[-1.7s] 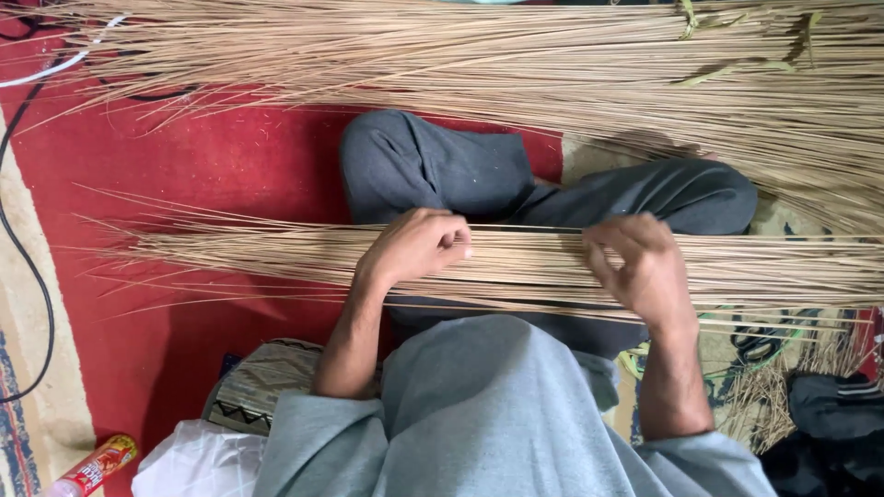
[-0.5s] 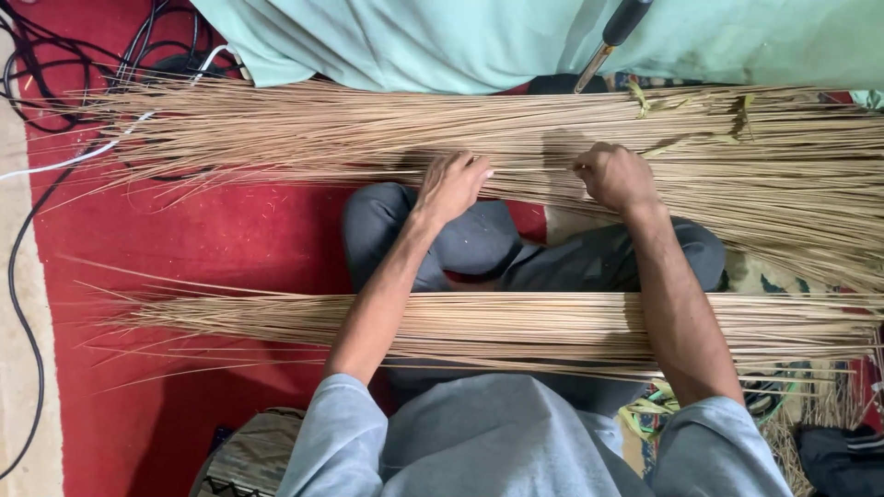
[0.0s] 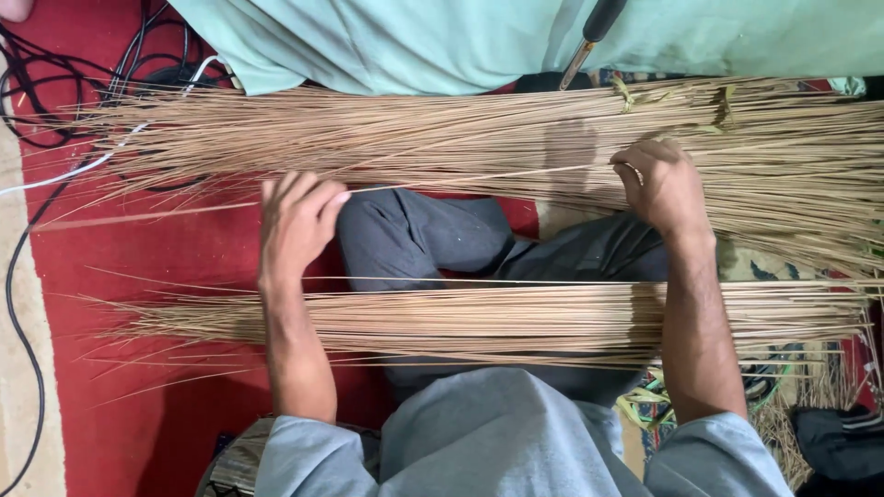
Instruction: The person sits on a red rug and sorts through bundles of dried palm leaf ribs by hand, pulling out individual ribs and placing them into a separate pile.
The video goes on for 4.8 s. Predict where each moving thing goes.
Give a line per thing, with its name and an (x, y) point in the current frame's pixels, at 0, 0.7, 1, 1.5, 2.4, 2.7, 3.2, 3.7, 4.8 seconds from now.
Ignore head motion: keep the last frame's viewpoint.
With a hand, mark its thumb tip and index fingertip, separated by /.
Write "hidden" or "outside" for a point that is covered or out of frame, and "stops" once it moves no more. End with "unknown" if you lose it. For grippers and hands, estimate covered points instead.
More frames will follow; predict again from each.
thin dried palm leaf rib: (366, 191) (427, 235) (386, 247) (359, 228) (453, 231) (446, 245) (438, 232) (469, 228) (377, 218)
left hand: (346, 195)/(342, 196) (441, 239)/(446, 237) (444, 239)/(448, 232) (463, 225)/(467, 219) (435, 239)/(434, 234) (413, 264)/(411, 253) (483, 231)/(486, 226) (479, 230)/(481, 226) (480, 273)/(480, 265)
right hand: (617, 168)/(616, 162) (560, 206)/(557, 204) (577, 213)/(566, 209) (569, 214)/(558, 214) (590, 211)/(586, 208) (579, 218)/(576, 217) (555, 220)/(550, 219) (547, 221)/(545, 217) (560, 206)/(555, 206)

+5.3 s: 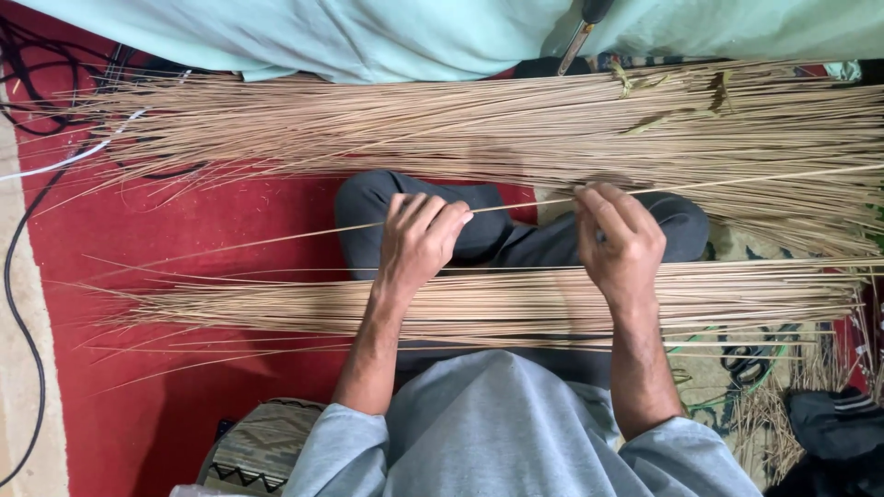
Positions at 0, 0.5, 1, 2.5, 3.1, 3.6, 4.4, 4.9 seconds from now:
thin dried palm leaf rib: (497, 208) (502, 203) (507, 203) (632, 221) (546, 215) (518, 210) (468, 225) (449, 231)
left hand: (469, 214)/(465, 208) (445, 212)/(449, 204) (444, 220)/(448, 212) (491, 237)/(502, 226) (451, 239)/(448, 216) (424, 227)/(428, 213) (437, 231)/(444, 227) (434, 236)/(439, 230)
right hand: (582, 196)/(579, 192) (582, 198)/(568, 196) (575, 203)/(567, 203) (542, 228)/(531, 227) (559, 210)/(548, 210) (586, 199)/(578, 201) (549, 217)/(542, 215) (549, 223)/(543, 221)

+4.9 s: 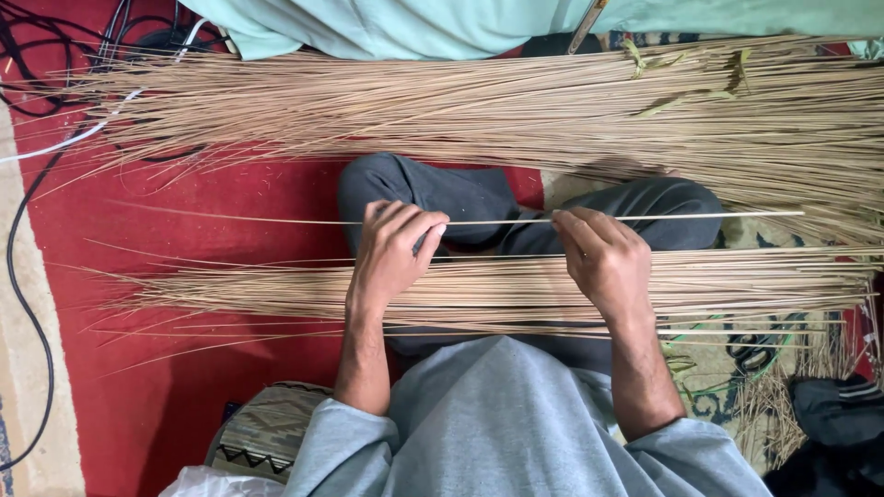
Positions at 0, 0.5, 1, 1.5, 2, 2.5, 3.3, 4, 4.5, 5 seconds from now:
thin dried palm leaf rib: (459, 222) (460, 251) (471, 252) hidden hidden hidden hidden hidden hidden hidden
thin dried palm leaf rib: hidden hidden hidden hidden hidden hidden hidden (501, 193) (530, 219) (508, 229)
left hand: (443, 227)/(448, 221) (480, 258)/(478, 258) (438, 265)/(446, 253) (471, 266)/(477, 239) (475, 151)/(476, 147) (471, 153)/(471, 145) (467, 124)/(465, 125) (434, 207)/(445, 200) (467, 230)/(477, 223) (485, 232)/(493, 225)
right hand: (561, 218)/(556, 215) (556, 247)/(558, 243) (561, 258)/(557, 250) (572, 252)/(569, 244) (550, 147)/(545, 134) (546, 135)/(542, 136) (546, 120)/(542, 119) (560, 183)/(556, 174) (530, 219)/(518, 216) (528, 221)/(517, 220)

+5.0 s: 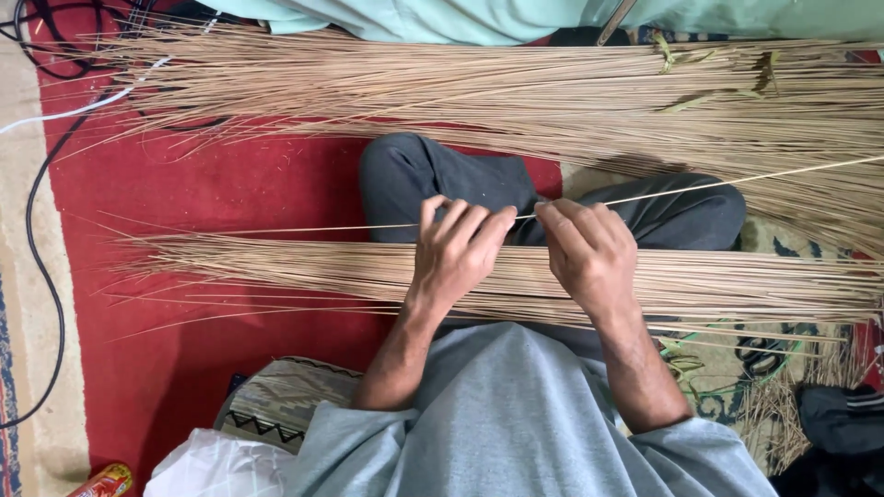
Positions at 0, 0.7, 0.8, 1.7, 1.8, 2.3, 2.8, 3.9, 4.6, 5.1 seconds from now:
thin dried palm leaf rib: (528, 217) (498, 213) (486, 208) (409, 225) (386, 220) (358, 231) (351, 223) (432, 216) (491, 223) (510, 219)
left hand: (504, 219)/(512, 212) (477, 215)/(488, 209) (454, 210)/(463, 202) (506, 224)/(515, 219) (478, 215)/(489, 213) (490, 225)/(501, 221) (491, 231)/(493, 210) (479, 220)/(478, 210) (492, 224)/(491, 222) (487, 219)/(483, 219)
right hand: (549, 210)/(538, 208) (587, 205)/(579, 202) (619, 200)/(611, 197) (545, 223)/(535, 222) (572, 217)/(564, 212) (545, 224)/(535, 221) (567, 225)/(557, 224) (595, 221)/(591, 219) (581, 226)/(581, 220) (589, 222)/(587, 216)

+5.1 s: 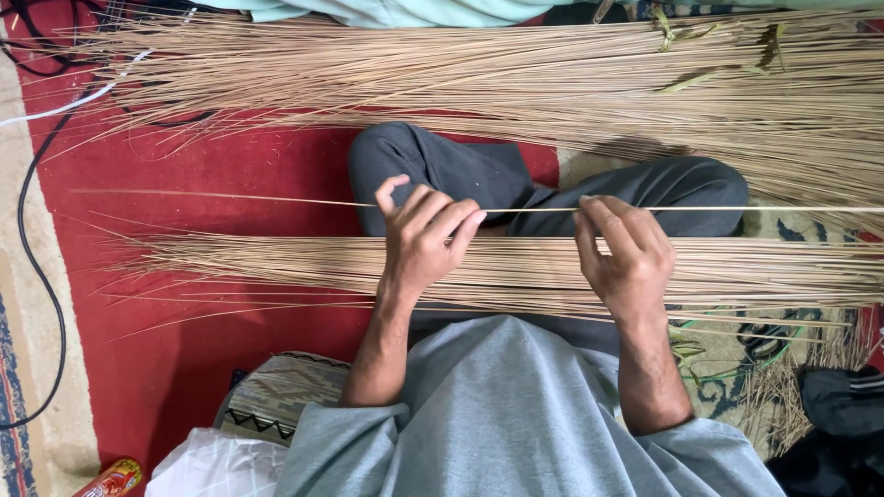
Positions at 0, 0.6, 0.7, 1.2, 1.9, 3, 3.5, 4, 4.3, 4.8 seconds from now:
thin dried palm leaf rib: (504, 210) (551, 212) (553, 215) (524, 229) (454, 216) hidden hidden hidden hidden hidden
thin dried palm leaf rib: hidden hidden hidden hidden hidden hidden hidden hidden (536, 108) (537, 142)
left hand: (481, 212)/(476, 211) (477, 217)/(471, 218) (497, 221)/(490, 220) (512, 230)/(516, 219) (470, 220)/(474, 218) (496, 161)/(493, 158) (494, 141)/(489, 145) (493, 114)/(487, 110) (453, 120)/(449, 116) (364, 185)/(363, 180)
right hand: (586, 211)/(583, 204) (593, 210)/(592, 204) (577, 214)/(568, 211) (555, 234)/(550, 232) (583, 226)/(578, 222) (566, 156)/(565, 154) (566, 135)/(563, 139) (593, 94)/(585, 100) (679, 88)/(662, 93) (629, 131)/(626, 115)

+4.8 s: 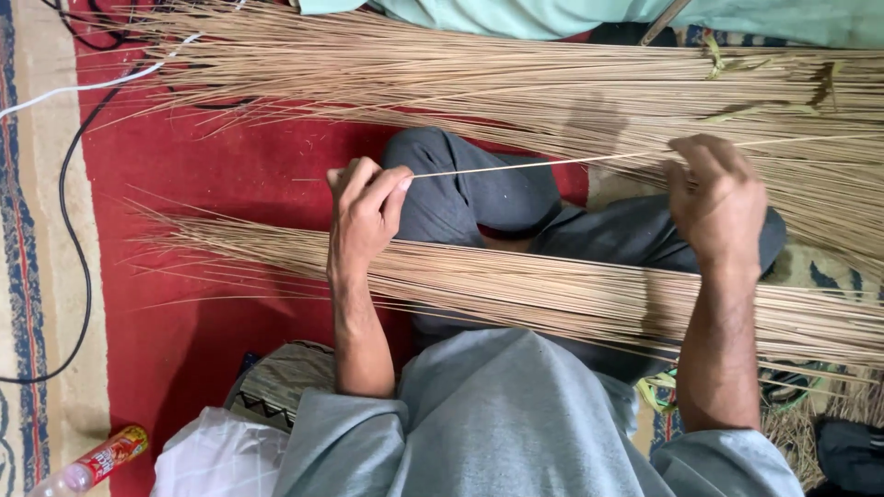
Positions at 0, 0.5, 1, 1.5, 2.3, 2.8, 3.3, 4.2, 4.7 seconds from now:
thin dried palm leaf rib: (587, 159) (579, 202) (572, 205) (561, 218) (542, 228) (502, 226) (463, 223) (399, 222) (415, 215)
left hand: (411, 180)/(412, 175) (479, 210)/(483, 198) (502, 215)/(502, 197) (518, 221)/(518, 205) (530, 226)/(529, 228) (534, 231)/(533, 231) (533, 229)/(534, 229) (551, 236)/(553, 235) (505, 223)/(503, 220)
right hand: (678, 159)/(678, 143) (605, 202)/(597, 196) (594, 205)/(589, 200) (607, 223)/(601, 216) (591, 235)/(589, 230) (593, 236)/(589, 231) (597, 236)/(593, 231) (573, 238)/(565, 239) (641, 235)/(634, 227)

